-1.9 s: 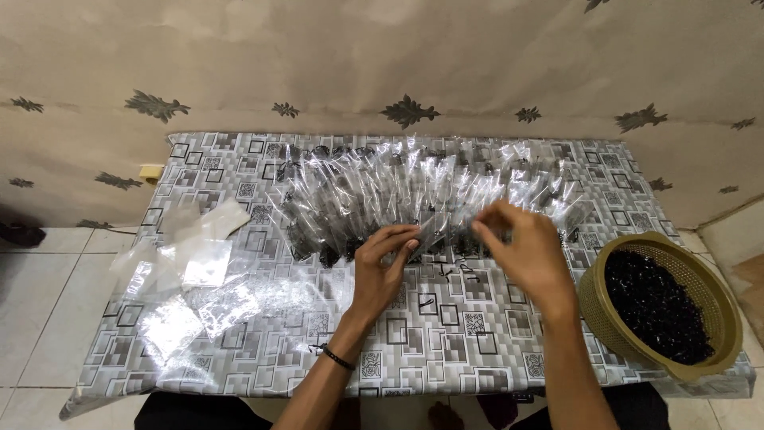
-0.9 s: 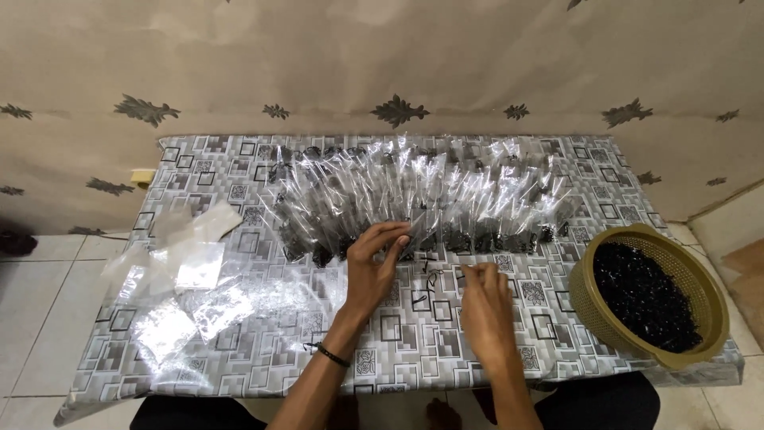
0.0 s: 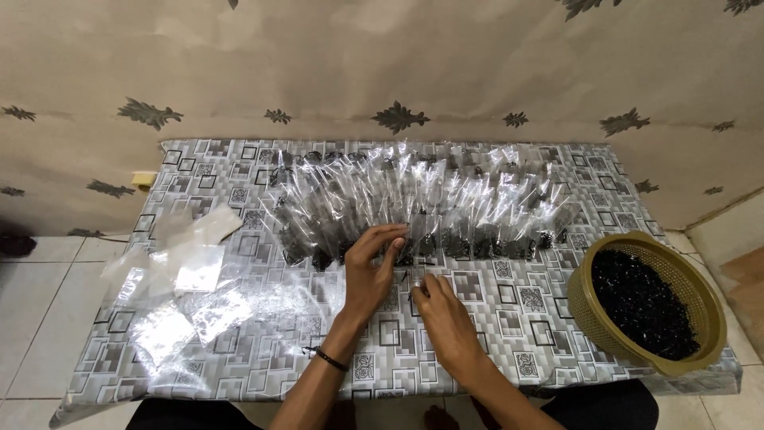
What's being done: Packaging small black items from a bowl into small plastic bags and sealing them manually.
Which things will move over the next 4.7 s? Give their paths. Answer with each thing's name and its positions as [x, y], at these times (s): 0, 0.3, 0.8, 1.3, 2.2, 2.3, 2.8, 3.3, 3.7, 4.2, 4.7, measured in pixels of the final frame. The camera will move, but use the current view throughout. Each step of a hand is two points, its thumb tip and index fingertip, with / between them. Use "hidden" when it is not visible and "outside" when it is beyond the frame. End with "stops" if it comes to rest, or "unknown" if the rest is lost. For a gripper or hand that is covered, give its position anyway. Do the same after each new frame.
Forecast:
left hand: [401, 242]/[406, 231] [401, 239]/[407, 231] [403, 237]/[409, 231] [402, 237]/[410, 232] [387, 233]/[397, 229] [387, 232]/[398, 229] [389, 234]/[399, 230] [398, 240]/[407, 235] stops
right hand: [441, 319]/[417, 289] [432, 293]/[423, 293] [420, 225]/[417, 219] [439, 223]/[428, 221] [407, 294]/[400, 274] [405, 291]/[398, 284] [442, 266]/[438, 262] [435, 235]/[427, 232] [431, 233]/[422, 233] [448, 225]/[427, 232] [633, 305]/[642, 284]

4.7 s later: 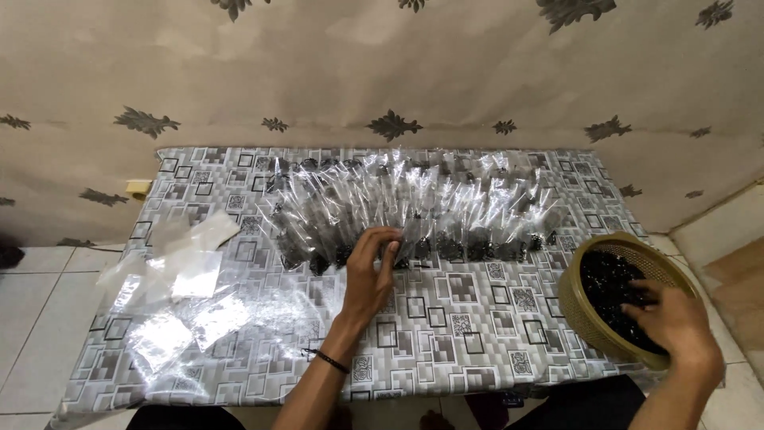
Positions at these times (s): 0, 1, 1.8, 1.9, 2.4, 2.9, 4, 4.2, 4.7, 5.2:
small clear plastic bag: [402, 247] [406, 248] [408, 248] [409, 248] [411, 250] [413, 248] [404, 244] [416, 240] [409, 210] [414, 218]
pinch of small black items: hidden [662, 266] [418, 235] [419, 237] [418, 235] [420, 238] hidden hidden hidden hidden
left hand: [395, 245]/[400, 236] [396, 247]/[400, 238] [398, 246]/[405, 242] [399, 247]/[406, 243] [401, 248]/[408, 244] [400, 247]/[408, 245] [391, 240]/[405, 237] [414, 229]/[427, 233] [411, 223]/[413, 213] [419, 232]/[421, 219]
right hand: [624, 303]/[631, 282] [666, 270]/[678, 263] [428, 243]/[425, 233] [430, 244]/[425, 237] [431, 241]/[423, 238] [432, 239]/[425, 234] [583, 269]/[586, 231] [437, 246]/[436, 210] [412, 197]/[415, 208] [441, 192]/[420, 221]

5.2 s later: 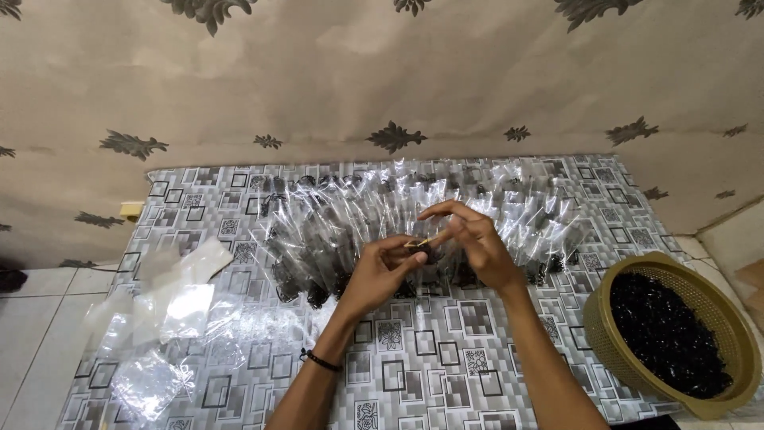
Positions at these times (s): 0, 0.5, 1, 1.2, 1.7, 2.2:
left hand: [426, 260]/[428, 244] [416, 248]/[421, 235] [417, 249]/[422, 241] [426, 254]/[427, 238] [427, 254]/[427, 236] [421, 248]/[417, 235]
right hand: [451, 219]/[427, 249] [447, 226]/[424, 250] [445, 227]/[426, 242] [459, 222]/[431, 232] [443, 229]/[425, 241] [425, 237]/[423, 235]

